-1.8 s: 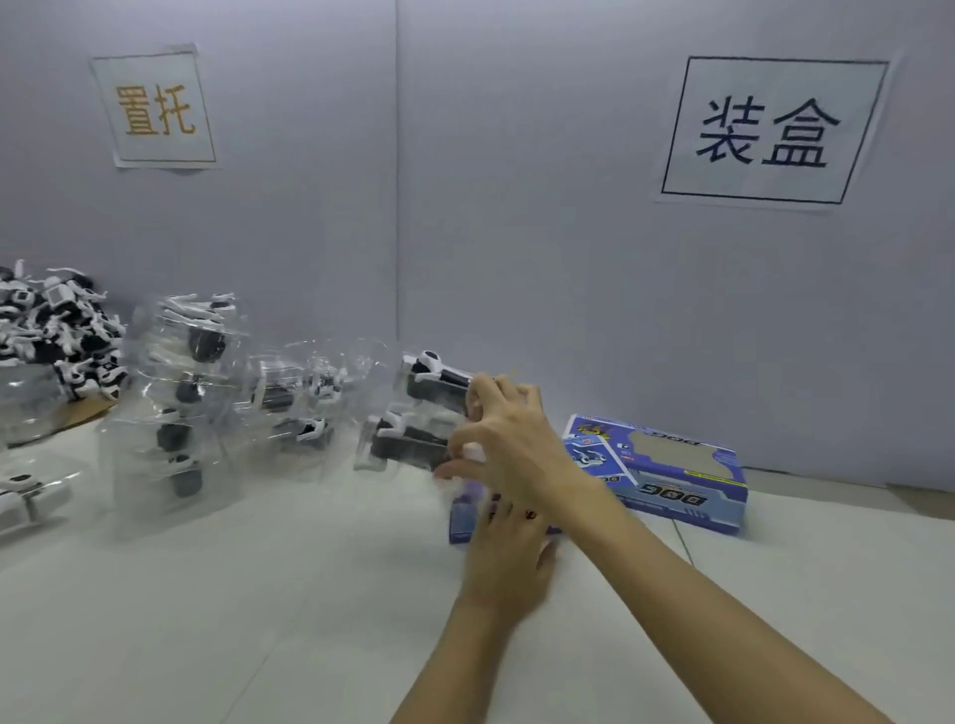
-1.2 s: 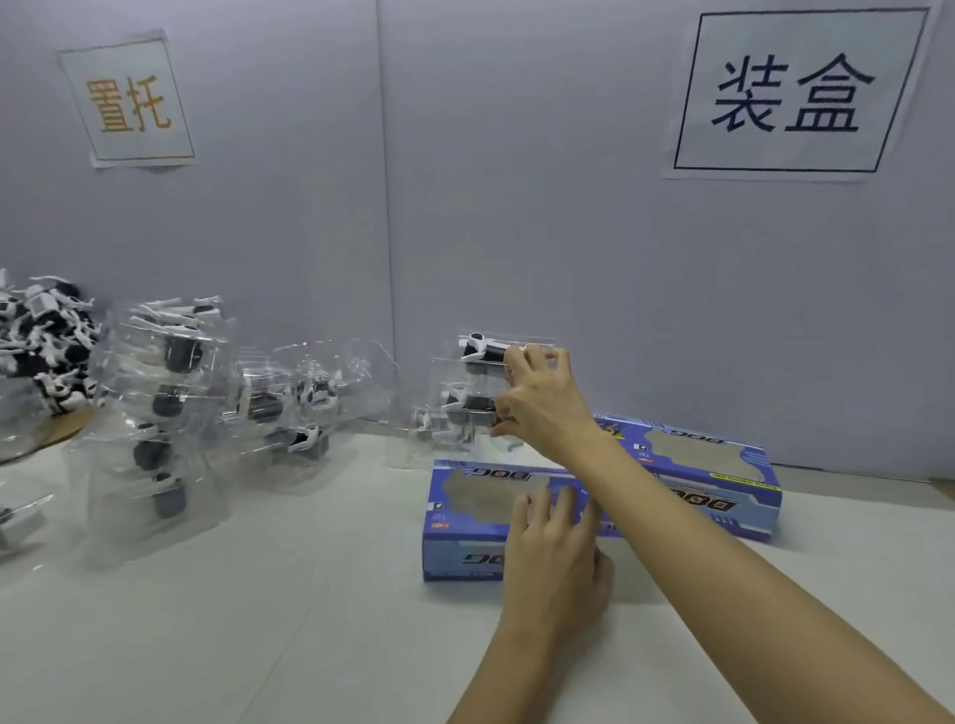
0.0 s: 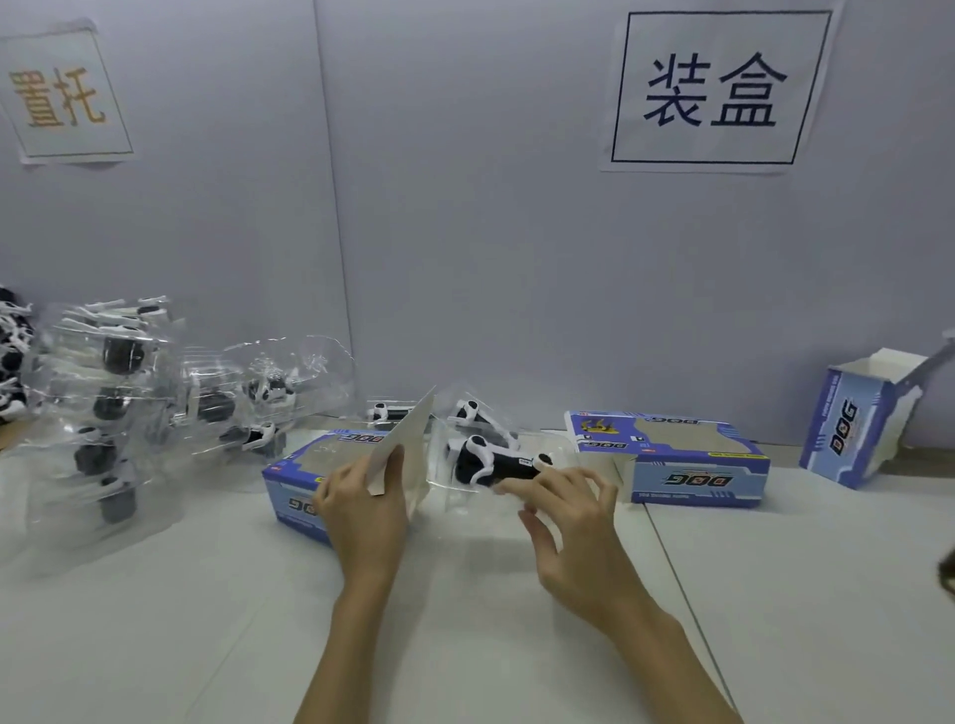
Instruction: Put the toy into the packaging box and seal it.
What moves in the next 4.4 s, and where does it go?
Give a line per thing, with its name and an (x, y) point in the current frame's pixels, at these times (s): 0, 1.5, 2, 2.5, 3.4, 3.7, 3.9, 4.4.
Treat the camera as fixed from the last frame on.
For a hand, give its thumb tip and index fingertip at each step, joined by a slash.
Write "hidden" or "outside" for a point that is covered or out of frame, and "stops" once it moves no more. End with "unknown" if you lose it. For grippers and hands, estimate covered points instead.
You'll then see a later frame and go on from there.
blue DOG toy box: (343, 481) (408, 477) (444, 478) (456, 482) (478, 492) stops
toy robot dog in clear tray: (498, 466) (520, 610) (527, 608) (535, 605) (548, 603) (542, 591) (543, 592) (532, 580)
left hand: (393, 458)/(391, 466) (464, 477)/(472, 469) (438, 532)/(488, 503) (452, 543)/(500, 505) (529, 639)/(528, 498) (509, 586)/(523, 501) (488, 570)/(511, 501) (474, 545)/(507, 486)
right hand: (530, 515)/(498, 485) (553, 547)/(534, 507) (542, 544)/(524, 508) (543, 525)/(524, 502) (548, 524)/(543, 500) (549, 522)/(548, 505) (549, 527)/(549, 507) (547, 539)/(530, 498)

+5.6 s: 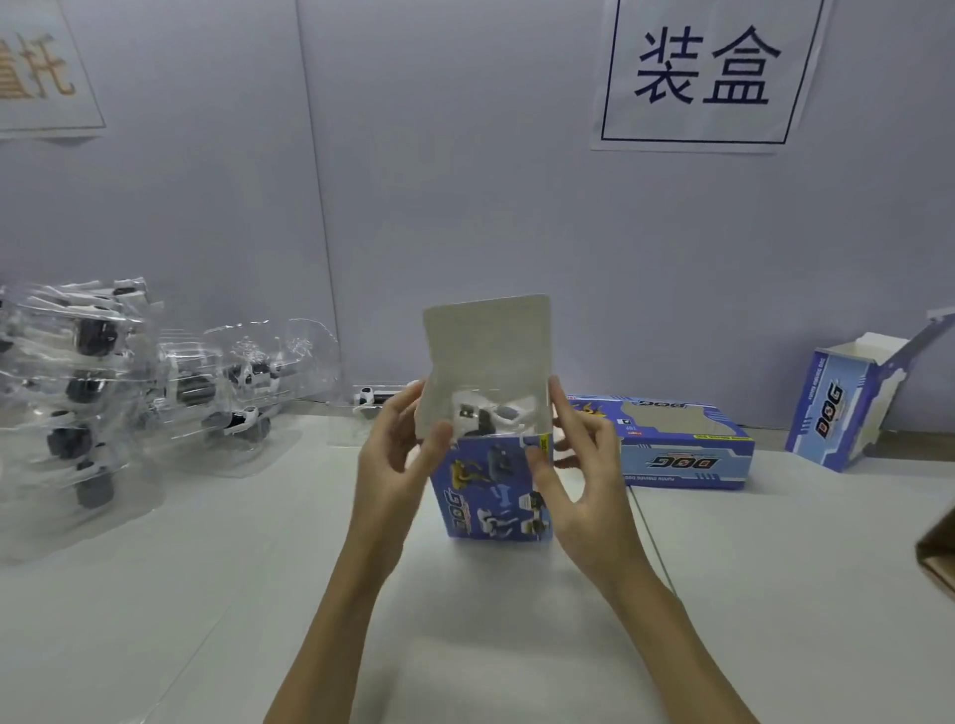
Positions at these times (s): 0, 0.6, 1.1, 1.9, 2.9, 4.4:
blue DOG toy box: (492, 470) (510, 506) (513, 505) (507, 501) (482, 469) (480, 469)
left hand: (446, 420)/(432, 380) (474, 420)/(488, 431) (484, 430)/(470, 398) (470, 427)/(452, 392) (549, 523)/(495, 403) (544, 517)/(529, 421)
right hand: (533, 446)/(556, 385) (566, 419)/(540, 435) (591, 430)/(559, 413) (548, 441)/(549, 407) (568, 435)/(564, 388) (550, 445)/(540, 396)

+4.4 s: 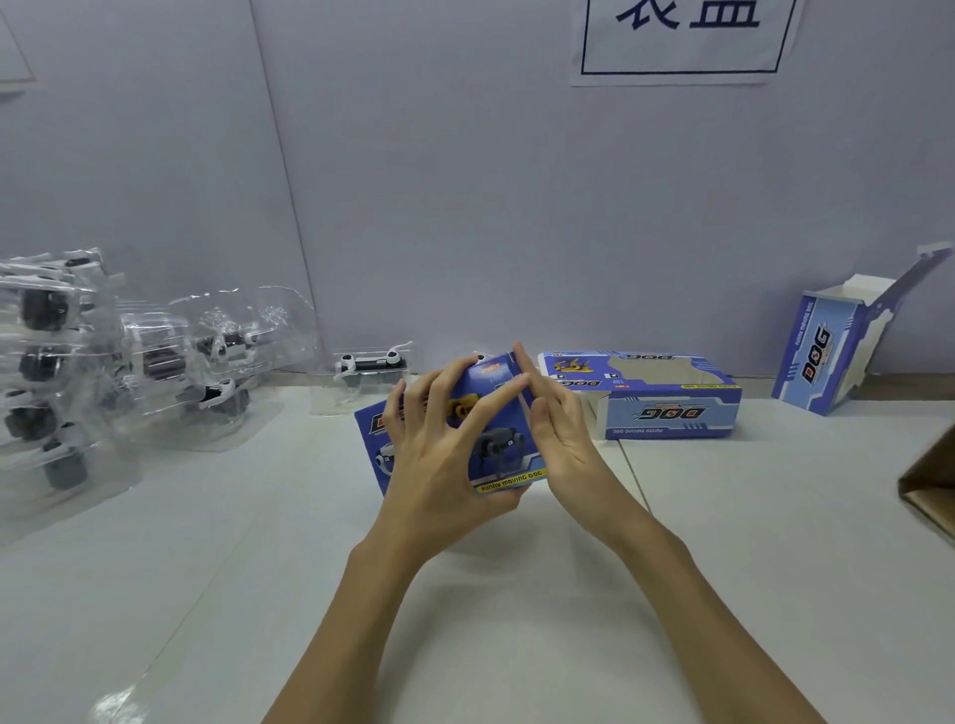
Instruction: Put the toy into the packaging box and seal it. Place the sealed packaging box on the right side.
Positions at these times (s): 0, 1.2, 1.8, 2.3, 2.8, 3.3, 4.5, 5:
blue DOG toy box: (463, 427) (469, 413) (491, 435) (499, 409) (518, 407) (491, 417) (877, 243) hidden
toy robot dog in clear tray: hidden hidden hidden (496, 416) (523, 415) (497, 409) (884, 239) hidden
left hand: (530, 472)/(511, 374) (531, 445)/(491, 350) (478, 434)/(431, 395) (401, 370)/(430, 382) (477, 411)/(438, 402) (440, 386)/(432, 400) (393, 398)/(448, 418) (428, 404)/(475, 438)
right hand: (534, 398)/(522, 349) (503, 411)/(510, 349) (602, 379)/(558, 390) (560, 391)/(548, 390) (602, 369)/(611, 360) (547, 409)/(565, 357) (825, 294)/(776, 320) (644, 396)/(684, 350)

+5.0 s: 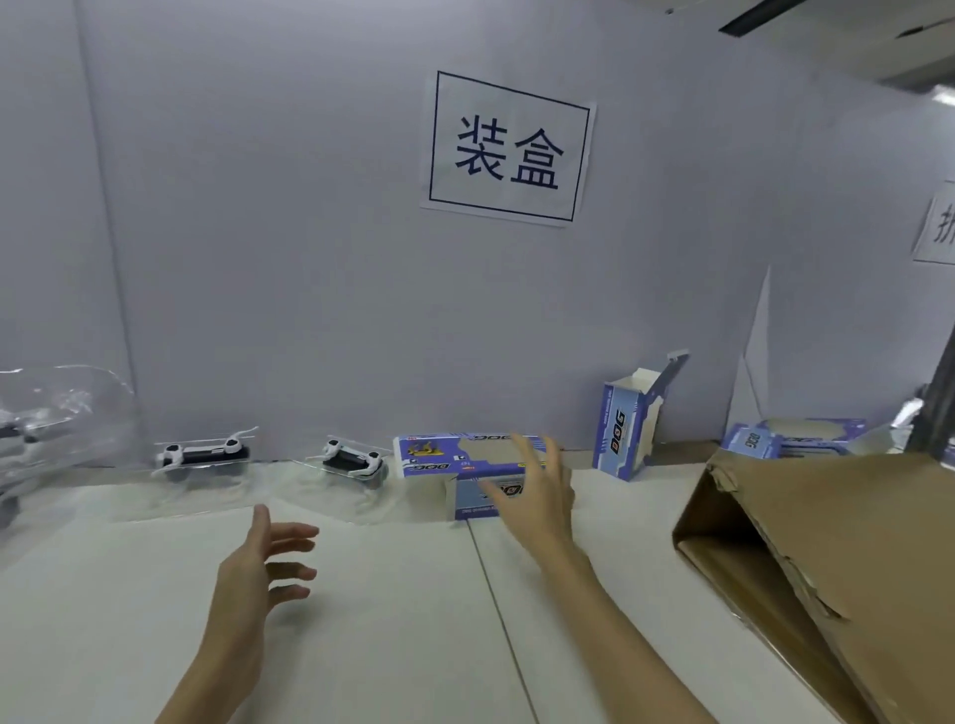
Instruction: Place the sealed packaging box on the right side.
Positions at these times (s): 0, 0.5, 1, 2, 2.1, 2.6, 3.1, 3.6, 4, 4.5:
blue DOG toy box: (485, 472) (461, 478) (413, 507) (354, 578) (357, 579) (355, 590) (354, 587) (347, 586) (333, 589) (337, 592)
left hand: (263, 505)/(316, 536) (309, 523)/(324, 545) (391, 565)/(356, 467) (352, 535)/(313, 461) (356, 528)/(309, 461) (347, 515)/(341, 508) (356, 530)/(323, 491) (331, 495)/(300, 459) (299, 496)/(287, 483) (295, 489)/(301, 466)
right hand: (484, 478)/(515, 434) (475, 508)/(469, 461) (474, 470)/(470, 456) (405, 488)/(398, 477) (408, 481)/(403, 466) (408, 485)/(394, 453) (457, 466)/(416, 478) (406, 489)/(425, 450) (408, 495)/(418, 474) (412, 494)/(416, 474)

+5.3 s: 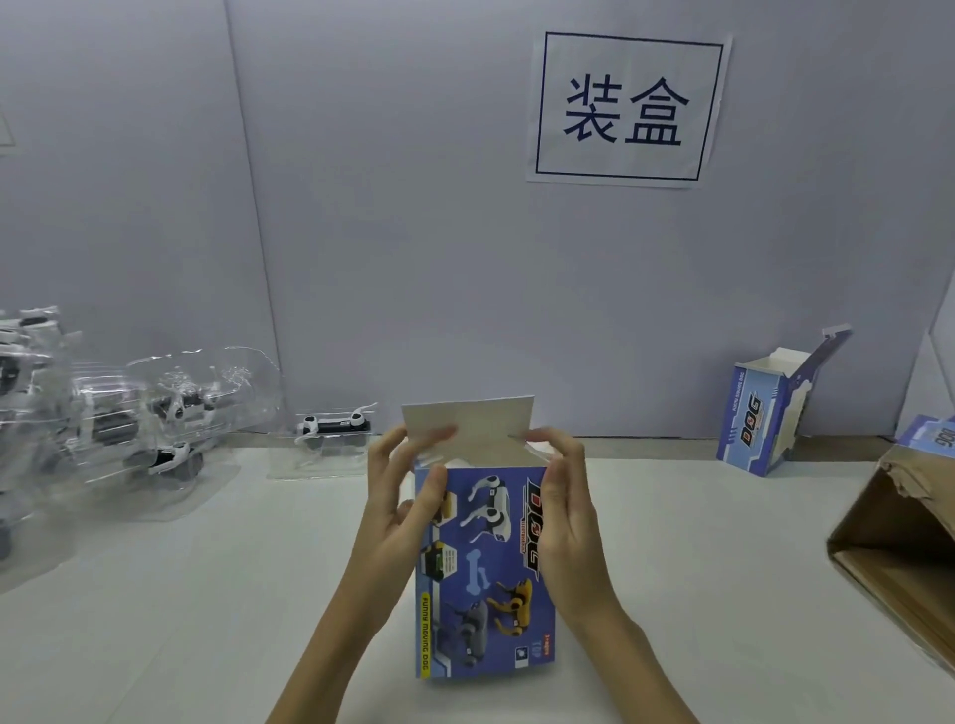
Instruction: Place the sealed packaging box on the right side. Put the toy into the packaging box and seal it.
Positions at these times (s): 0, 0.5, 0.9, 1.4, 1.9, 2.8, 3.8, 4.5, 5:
blue DOG toy box: (480, 560) (453, 521) (370, 488) (356, 473) (321, 479) (374, 480) (353, 491) (338, 498) (348, 489)
toy robot dog in clear tray: (455, 433) (455, 433) (455, 433) (455, 433) (464, 479) (509, 481) (508, 490) (480, 513) (466, 514)
left hand: (444, 464)/(449, 429) (460, 479)/(397, 445) (443, 503)/(423, 504) (390, 536)/(410, 503) (366, 520)/(376, 468) (387, 531)/(420, 459) (396, 523)/(422, 453) (429, 529)/(438, 467) (408, 545)/(435, 492)
right hand: (547, 461)/(522, 441) (552, 452)/(550, 423) (515, 527)/(506, 512) (451, 492)/(463, 441) (467, 520)/(493, 468) (547, 483)/(563, 461) (550, 473)/(567, 460) (497, 522)/(531, 492) (462, 521)/(500, 510)

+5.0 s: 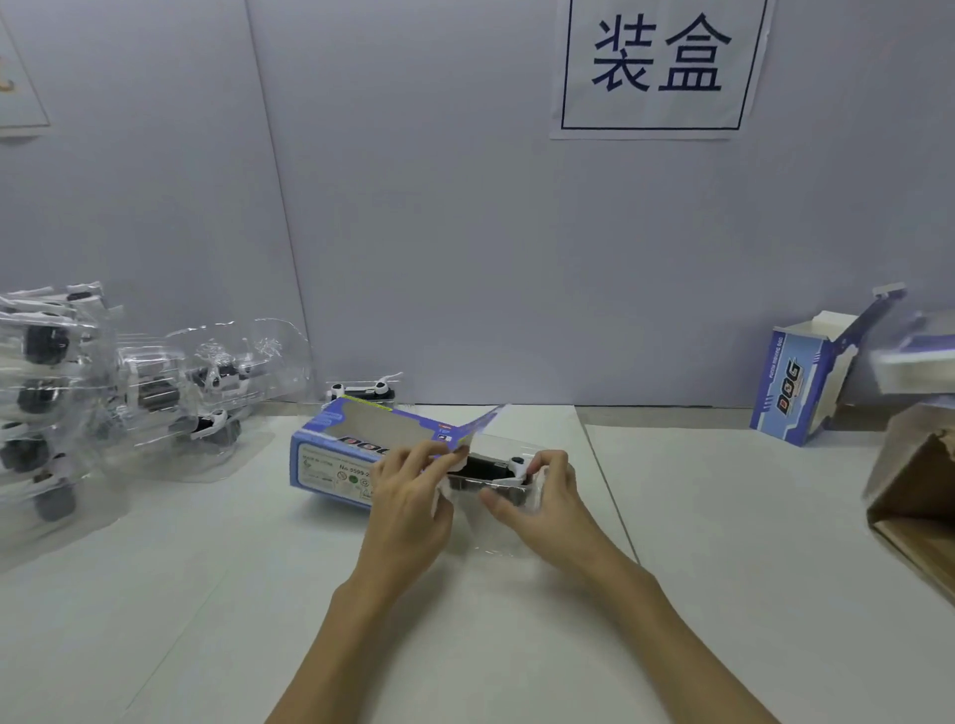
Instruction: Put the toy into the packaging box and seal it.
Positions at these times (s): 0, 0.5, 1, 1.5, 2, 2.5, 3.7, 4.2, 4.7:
blue DOG toy box: (376, 452) (375, 455) (385, 454) (402, 461) (423, 459) (432, 461) (490, 446) (521, 488) (523, 491)
toy robot dog in clear tray: (491, 475) (527, 522) (522, 518) (529, 503) (531, 504) (541, 497) (479, 448) (499, 421) (513, 428)
left hand: (435, 506)/(460, 456) (413, 476)/(446, 433) (415, 487)/(460, 450) (430, 500)/(476, 459) (466, 521)/(497, 483) (471, 514)/(508, 485) (435, 433)/(430, 420) (500, 460)/(450, 390) (514, 474)/(467, 390)
right hand: (487, 482)/(525, 473) (574, 485)/(544, 476) (516, 523)/(506, 471) (522, 500)/(533, 462) (571, 461)/(563, 446) (566, 456)/(538, 457) (559, 418)/(523, 412) (547, 419)/(562, 378) (563, 421)/(565, 392)

